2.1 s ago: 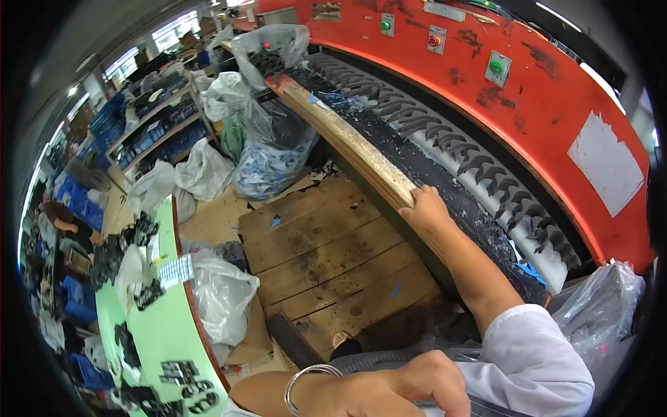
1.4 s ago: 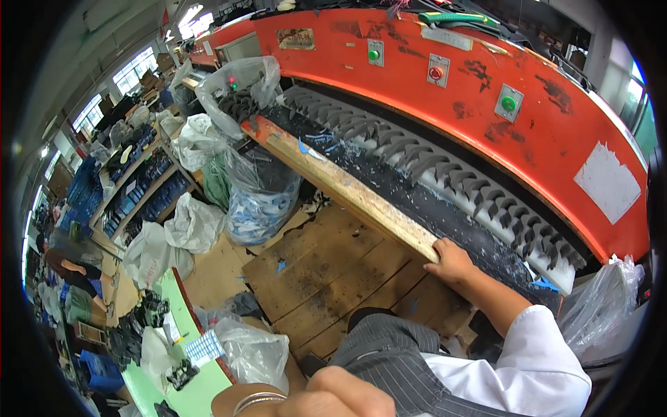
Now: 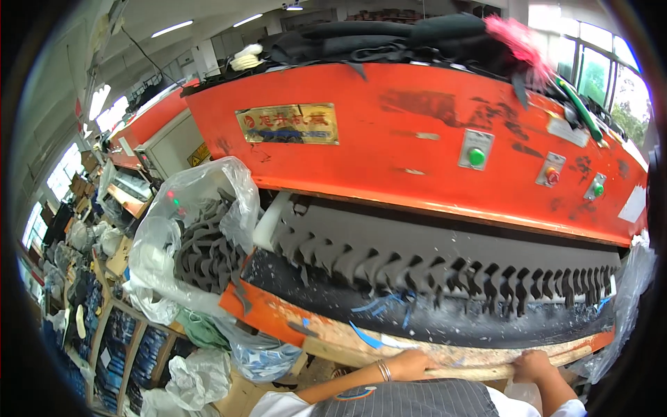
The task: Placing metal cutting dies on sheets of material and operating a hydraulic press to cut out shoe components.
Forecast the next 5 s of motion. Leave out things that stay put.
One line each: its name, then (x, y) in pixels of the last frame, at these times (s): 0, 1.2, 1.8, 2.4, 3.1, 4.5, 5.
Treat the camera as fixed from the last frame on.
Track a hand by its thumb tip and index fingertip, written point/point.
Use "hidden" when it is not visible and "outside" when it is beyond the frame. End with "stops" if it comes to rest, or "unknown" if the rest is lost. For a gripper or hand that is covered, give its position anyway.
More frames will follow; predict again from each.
wavy metal cutting die: (299, 206) (299, 206) (299, 206) (299, 206) (299, 206) (307, 213) (325, 210)
large dark grey foam sheet: (448, 255) (448, 255) (474, 247) (493, 245) (452, 258) (442, 254) (447, 245)
white plastic cutting board: (271, 221) (271, 221) (277, 216) (280, 205) (290, 217) stops
left hand: (433, 377)/(434, 369) (358, 348)/(349, 349) (303, 224)/(293, 219) (302, 223)/(293, 219) (312, 232)/(303, 224) (300, 228)/(293, 224) (322, 249)/(309, 237)
right hand: (513, 378)/(517, 368) (421, 378)/(430, 364) (539, 260)/(527, 263) (523, 261)/(519, 265) (539, 277)/(536, 281) (535, 281)/(529, 288) (528, 295)/(539, 282)

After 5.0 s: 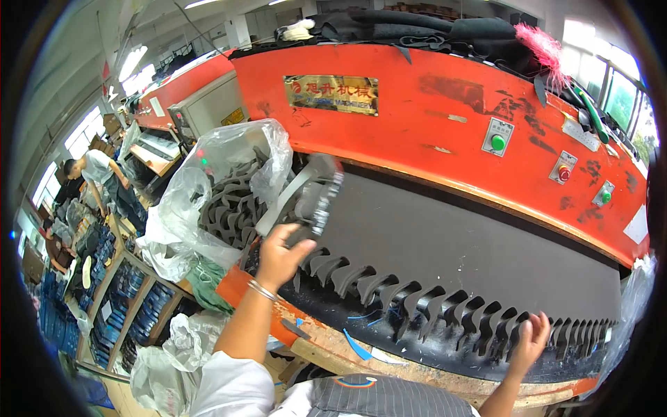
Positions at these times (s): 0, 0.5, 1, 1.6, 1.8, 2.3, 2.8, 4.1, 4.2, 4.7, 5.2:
wavy metal cutting die: (321, 200) (425, 292) (456, 292) (447, 355) (484, 392) outside (561, 415) hidden hidden (614, 303) (526, 235)
curved grey foam cutouts: hidden (375, 224) (375, 224) (371, 221) (402, 232) (528, 406) (572, 401) hidden hidden hidden hidden
left hand: (312, 245)/(300, 229) (344, 203)/(345, 204) (325, 201)/(324, 198) (356, 237)/(349, 213) (402, 266)/(396, 246) outside outside (615, 329)/(613, 298) (613, 330)/(611, 300) (562, 373)/(546, 387) unknown
right hand: (528, 325)/(541, 312) (420, 297)/(442, 276) (450, 297)/(465, 282) (464, 348)/(473, 325) (484, 401)/(503, 373) outside outside unknown

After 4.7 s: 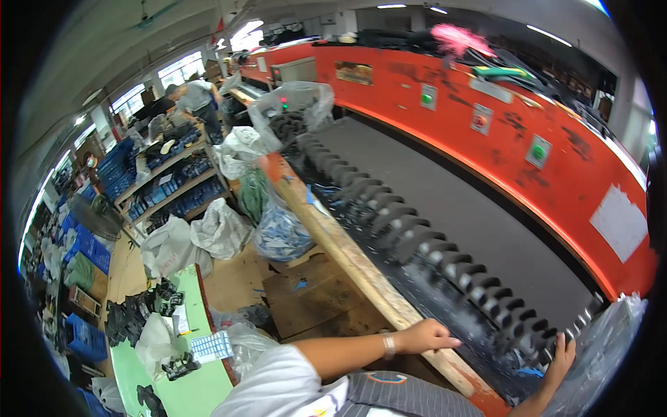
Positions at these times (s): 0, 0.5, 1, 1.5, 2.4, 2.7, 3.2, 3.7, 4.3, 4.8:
wavy metal cutting die: (571, 328) (484, 211) (485, 214) (486, 218) (343, 127) (341, 128) (344, 128) (355, 110) stops
large dark grey foam sheet: (448, 214) (448, 214) (448, 214) (448, 214) (448, 214) (448, 214) (404, 176) (420, 167) stops
white plastic cutting board: (318, 127) (318, 127) (318, 127) (318, 127) (318, 127) (318, 127) (325, 124) (341, 115) stops
left hand: (457, 343)/(434, 351) (165, 305)/(169, 296) (155, 182)/(155, 167) (201, 143)/(208, 150) (324, 150)/(326, 141) (324, 146)/(326, 141) (328, 144)/(330, 141) (350, 126)/(350, 123) (456, 131)/(450, 134) (345, 156)/(343, 155)
right hand: (563, 336)/(562, 332) (478, 218)/(483, 222) (418, 174)/(428, 175) (483, 245)/(496, 239) (331, 139)/(349, 141) (329, 151)/(349, 141) (332, 148)/(349, 139) (375, 137)/(395, 118) (598, 172)/(615, 198) (602, 199)/(609, 194)

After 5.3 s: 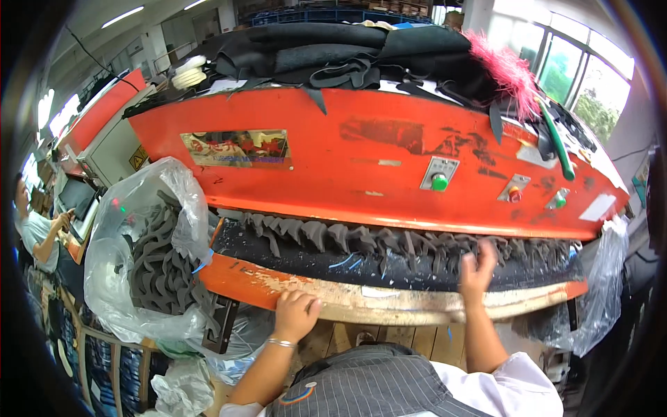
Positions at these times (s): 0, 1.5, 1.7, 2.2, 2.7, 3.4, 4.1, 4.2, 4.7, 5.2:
wavy metal cutting die: (272, 209) (272, 209) (272, 209) (272, 209) (272, 209) (272, 209) (278, 226) (278, 218) (283, 256) (270, 247)
curved grey foam cutout: hidden hidden hidden hidden hidden hidden (259, 243) (256, 240) (274, 224) (277, 217)
left hand: (319, 302)/(315, 300) (329, 331)/(326, 324) (322, 331)/(319, 323) (334, 326)/(331, 318) (327, 331)/(323, 332) (265, 283)/(264, 277) (279, 280)/(273, 259) (277, 273)/(272, 257) (280, 247)/(288, 232) (278, 249)/(287, 237)
right hand: (468, 257)/(480, 244) (199, 281)/(211, 271) (199, 281)/(213, 277) (211, 276)/(218, 268) (369, 359)/(378, 337) (278, 274)/(283, 261) (275, 243)/(277, 239) (279, 244)/(278, 237) (299, 285)/(303, 273) (289, 299)/(303, 256)

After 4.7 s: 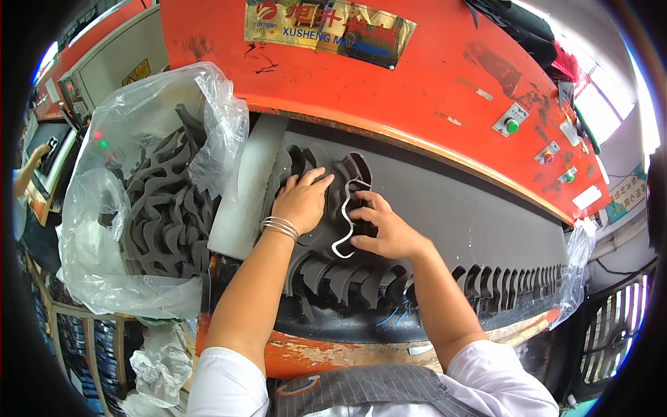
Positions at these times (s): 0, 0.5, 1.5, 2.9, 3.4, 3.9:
wavy metal cutting die: (351, 203) (346, 190) (426, 121) stops
left hand: (320, 195)/(329, 178) (318, 197)/(327, 184) (499, 195)/(493, 195) unknown
right hand: (354, 240)/(354, 226) (340, 257)/(354, 206) (557, 186)/(563, 180) (417, 308)/(423, 276) (393, 297)/(412, 269) (391, 315)/(405, 291)

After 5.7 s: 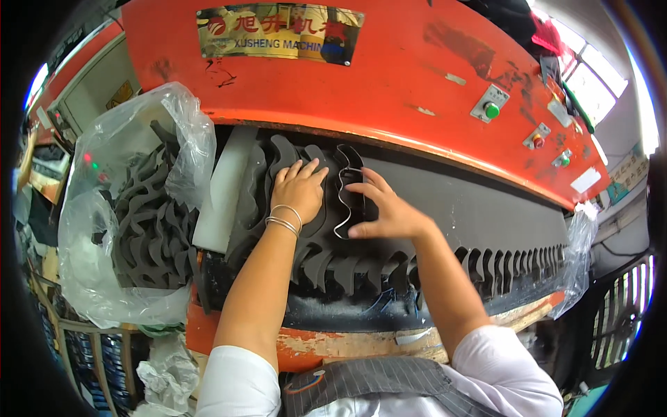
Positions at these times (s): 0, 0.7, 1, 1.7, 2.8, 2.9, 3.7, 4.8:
wavy metal cutting die: (349, 191) (339, 187) (344, 170) (344, 170) (344, 170) (344, 170) (344, 170) (381, 151)
large dark grey foam sheet: (443, 214) (431, 214) (459, 205) stops
white plastic cutting board: (224, 190) (223, 180) (285, 113) stops
left hand: (315, 187)/(323, 169) (312, 178)/(318, 170) (335, 151)/(334, 146) (474, 159)/(455, 167) (362, 258)/(350, 261) (366, 255)/(354, 259) (376, 245)/(366, 248) (362, 152)/(365, 146)
right hand: (352, 236)/(354, 189) (328, 234)/(340, 186) (417, 221)/(429, 162) (559, 158)/(567, 158) (379, 286)/(386, 261) (381, 285)/(391, 259) (410, 272)/(409, 264) (388, 172)/(380, 168)

